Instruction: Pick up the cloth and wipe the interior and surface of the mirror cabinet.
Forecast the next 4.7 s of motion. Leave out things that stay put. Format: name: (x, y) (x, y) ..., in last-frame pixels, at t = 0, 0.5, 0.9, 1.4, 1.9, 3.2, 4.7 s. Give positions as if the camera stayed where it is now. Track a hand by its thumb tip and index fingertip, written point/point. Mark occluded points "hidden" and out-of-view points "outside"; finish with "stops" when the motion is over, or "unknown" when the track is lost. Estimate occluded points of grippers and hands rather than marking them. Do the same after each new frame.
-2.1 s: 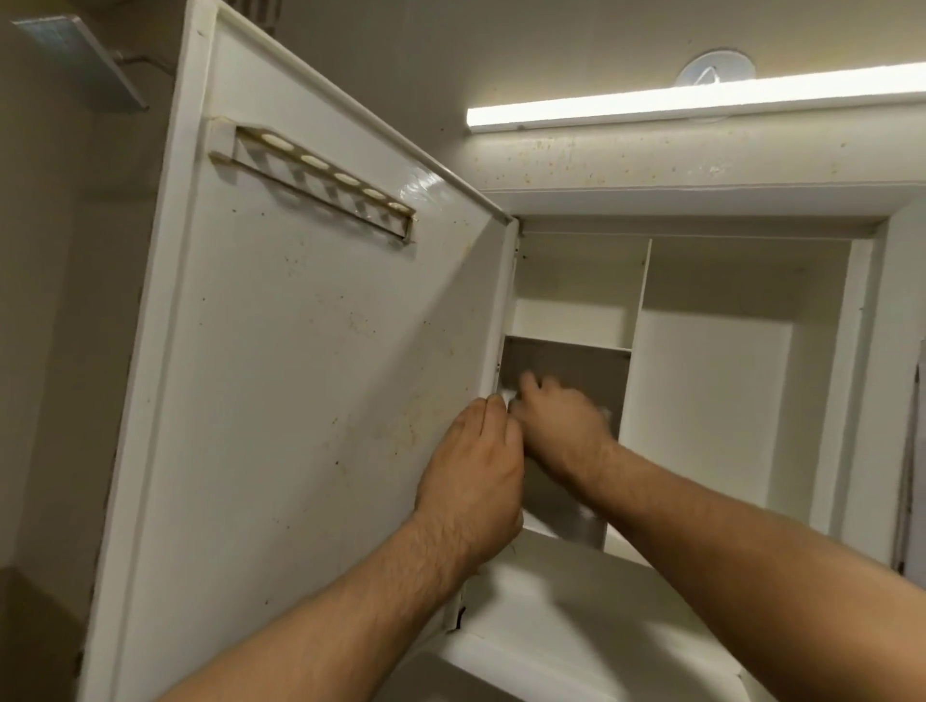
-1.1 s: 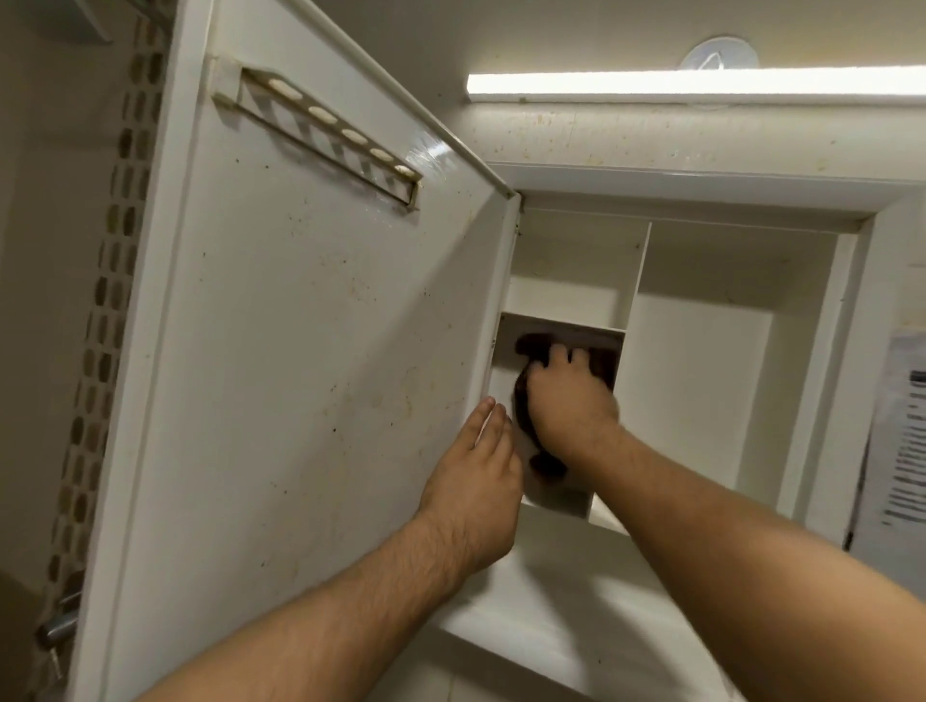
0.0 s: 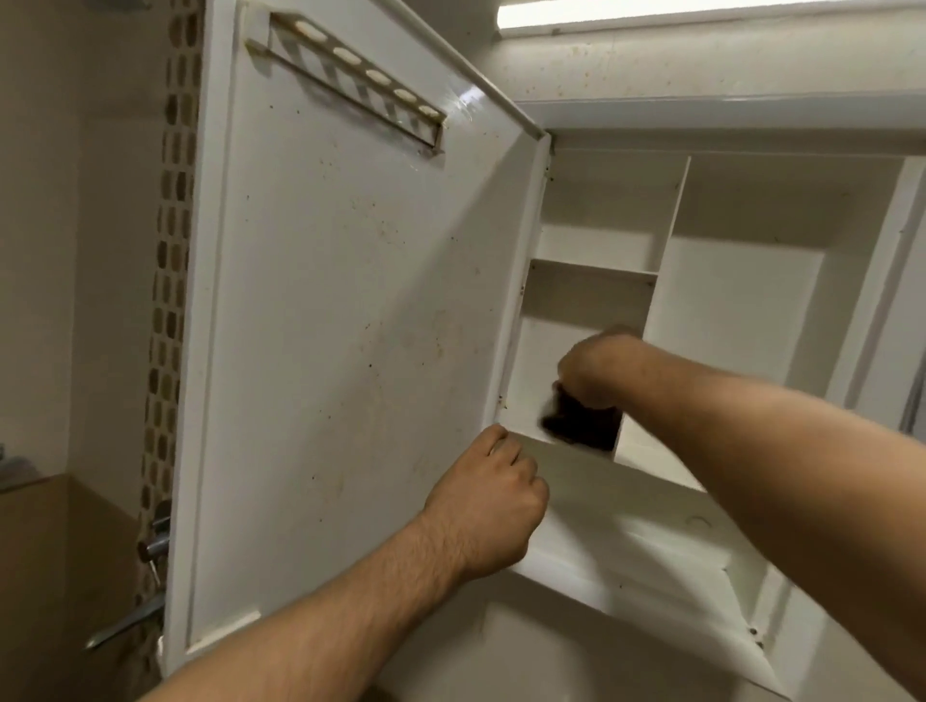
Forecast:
brown checked cloth: (582, 421) (535, 440) (658, 579) (533, 387) (579, 441) (688, 479) (524, 162)
white mirrored cabinet door: (362, 297) (362, 297) (362, 297) (362, 297) (362, 297) (362, 297) (387, 344)
left hand: (501, 511)/(500, 506) (514, 599)/(514, 597) (538, 601)/(543, 582) (522, 596)/(525, 578) (507, 611)/(510, 587) (533, 624)/(544, 604) (472, 75)/outside
right hand: (586, 388)/(590, 390) (553, 458)/(543, 436) (684, 584)/(706, 534) (558, 368)/(545, 342) (567, 401)/(572, 403) (686, 453)/(686, 449) (565, 175)/(591, 107)

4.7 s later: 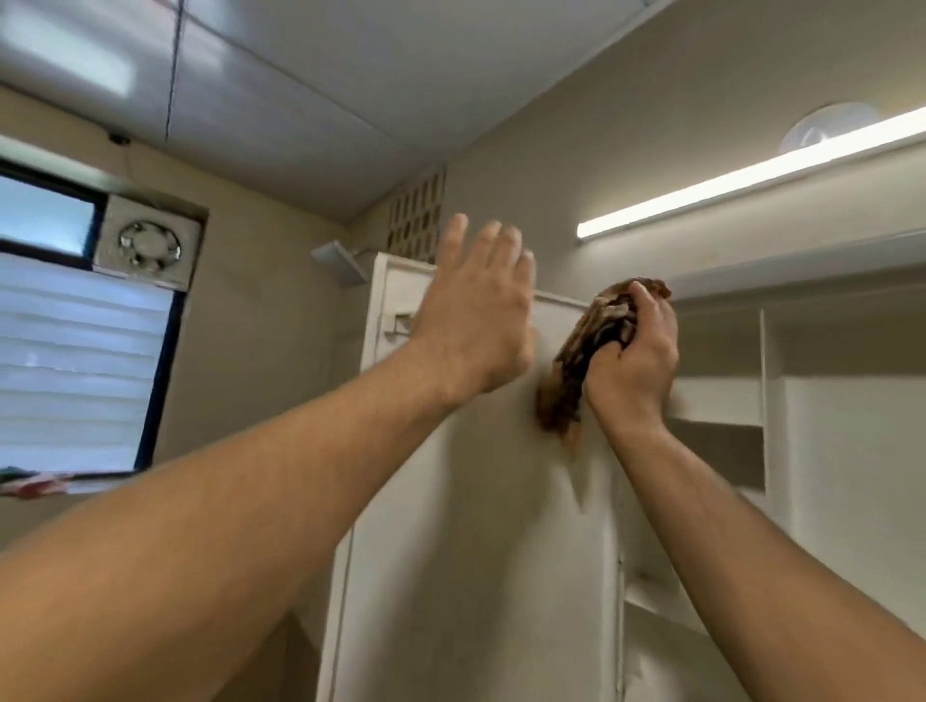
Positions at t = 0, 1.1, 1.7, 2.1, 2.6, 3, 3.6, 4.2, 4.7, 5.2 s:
brown checked cloth: (590, 344) (562, 343) (401, 348) (424, 475) (550, 413) (496, 486) (513, 690) (574, 441) (489, 497) (438, 510)
white mirrored cabinet door: (485, 507) (474, 489) (485, 493) (492, 490) (483, 512) (477, 498) (475, 472) (470, 493) (485, 501) (486, 499)
left hand: (518, 312)/(513, 253) (390, 309)/(346, 293) (375, 360)/(385, 337) (369, 392)/(343, 353) (452, 499)/(448, 429) (444, 528)/(444, 444) (480, 641)/(490, 551) (398, 545)/(398, 461) (369, 512)/(344, 433) (373, 486)/(343, 417)
right hand: (627, 350)/(641, 294) (535, 336)/(555, 304) (378, 320)/(376, 284) (421, 499)/(401, 455) (497, 432)/(535, 373) (492, 524)/(478, 449) (522, 690)/(528, 615) (523, 416)/(571, 387) (482, 475)/(476, 426) (404, 487)/(394, 435)

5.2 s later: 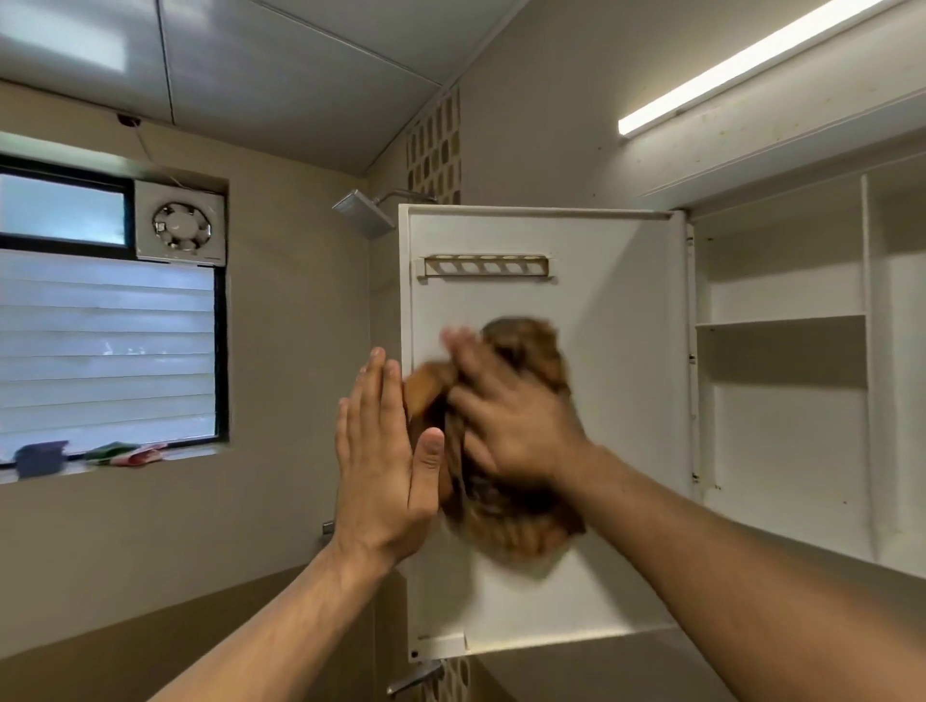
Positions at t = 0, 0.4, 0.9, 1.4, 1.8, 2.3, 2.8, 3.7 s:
brown checked cloth: (499, 441) (461, 437) (575, 509) (617, 638) (602, 548) (483, 661) (680, 669) (658, 690)
white mirrored cabinet door: (547, 427) (547, 425) (543, 410) (529, 396) (546, 392) stops
left hand: (433, 423)/(393, 360) (448, 426)/(402, 360) (554, 470)/(531, 393) (569, 590)/(568, 509) (555, 562)/(540, 480) (406, 516)/(435, 547) (405, 582)/(423, 575) (396, 615)/(431, 637)
right hand: (463, 423)/(446, 374) (411, 475)/(384, 418) (560, 523)/(557, 461) (583, 626)/(598, 557) (497, 571)/(528, 510) (419, 674)/(409, 608) (611, 653)/(636, 578) (699, 632)/(677, 599)

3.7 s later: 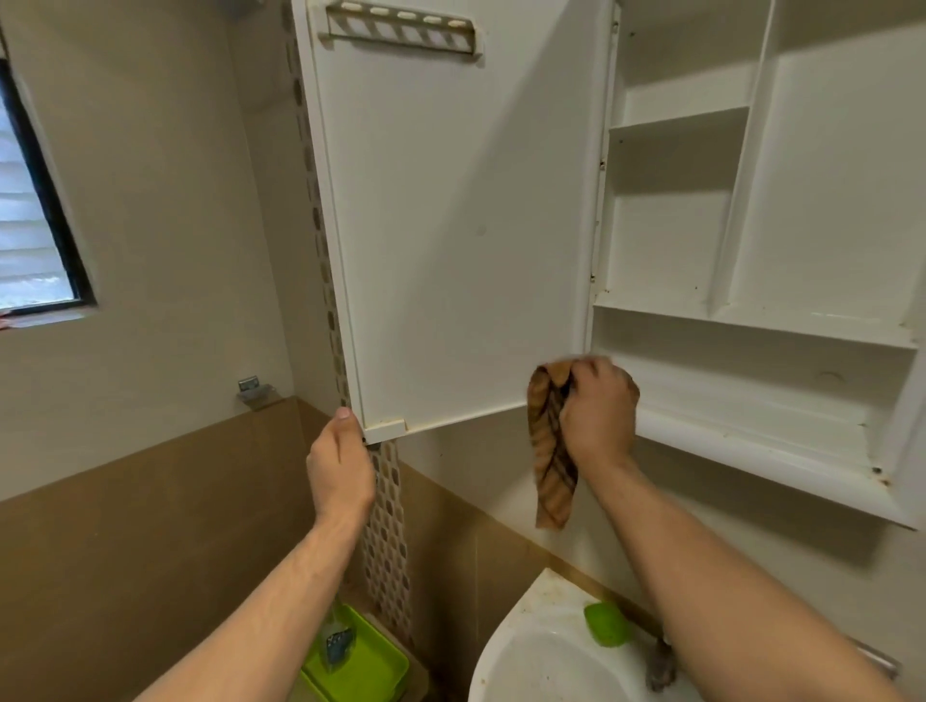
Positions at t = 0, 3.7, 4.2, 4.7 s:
white mirrored cabinet door: (463, 195) hidden (590, 209) (590, 209)

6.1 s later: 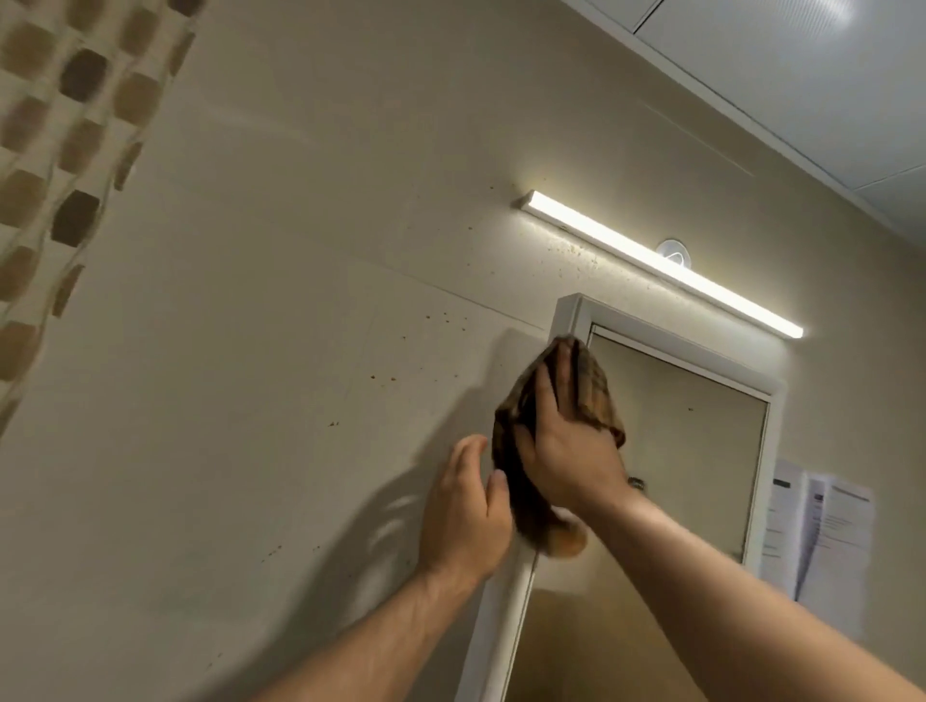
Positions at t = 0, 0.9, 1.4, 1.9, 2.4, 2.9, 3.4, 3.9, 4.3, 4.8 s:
brown checked cloth: (557, 427) outside (568, 485) (632, 349) (728, 383) (762, 413) (753, 505) (736, 516) outside (751, 486)
left hand: (501, 468)/(488, 431) (530, 575)/(520, 513) (504, 455)/(493, 436) (595, 363)/(567, 331) (657, 409)/(647, 351) (685, 436)/(678, 380) (684, 471)/(684, 410) (606, 419)/(580, 358) (602, 418)/(575, 362) (599, 420)/(576, 367)
right hand: (515, 415)/(546, 359) outside (559, 483)/(563, 426) (622, 352)/(619, 346) (708, 377)/(752, 349) (759, 447)/(765, 436) (736, 529)/(733, 514) (719, 493)/(775, 481) outside (795, 396)/(780, 396)

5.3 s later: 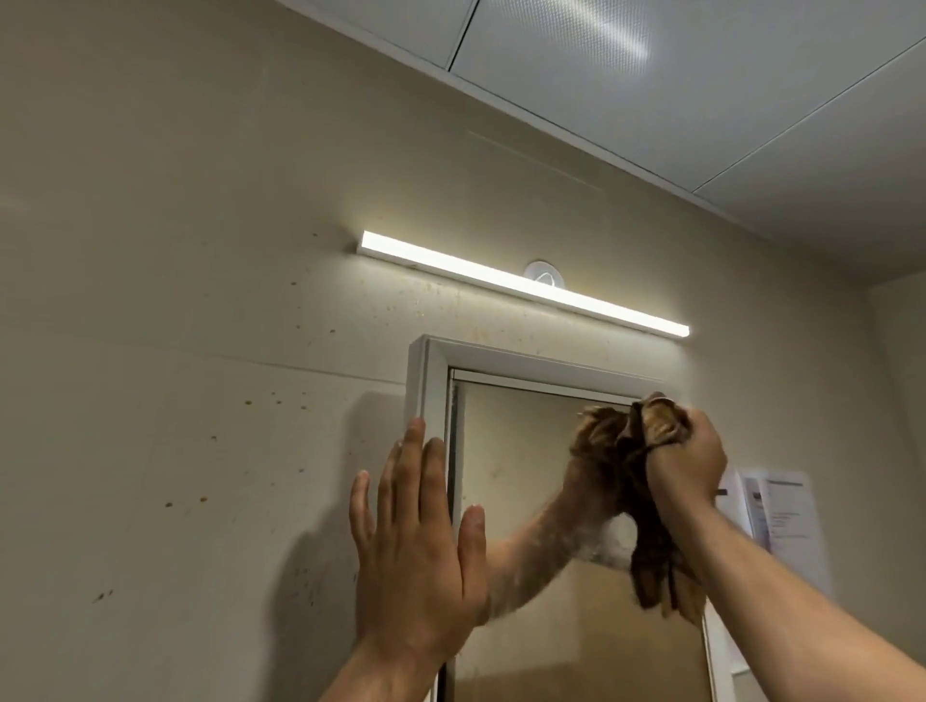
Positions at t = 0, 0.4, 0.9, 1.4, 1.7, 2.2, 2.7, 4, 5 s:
brown checked cloth: (654, 492) (552, 437) (455, 418) (432, 411) (614, 440) (502, 457) (474, 509) outside outside
left hand: (472, 503)/(439, 441) (472, 502)/(439, 434) (445, 500)/(402, 431) (436, 495)/(408, 434) (458, 502)/(421, 432) (465, 504)/(429, 434) (460, 502)/(437, 441) (493, 638)/(537, 579) outside
right hand: (656, 410)/(653, 416) (500, 456)/(523, 402) (439, 450)/(439, 379) (405, 430)/(401, 373) (605, 454)/(598, 435) (513, 488)/(492, 446) (452, 529)/(432, 508) outside outside

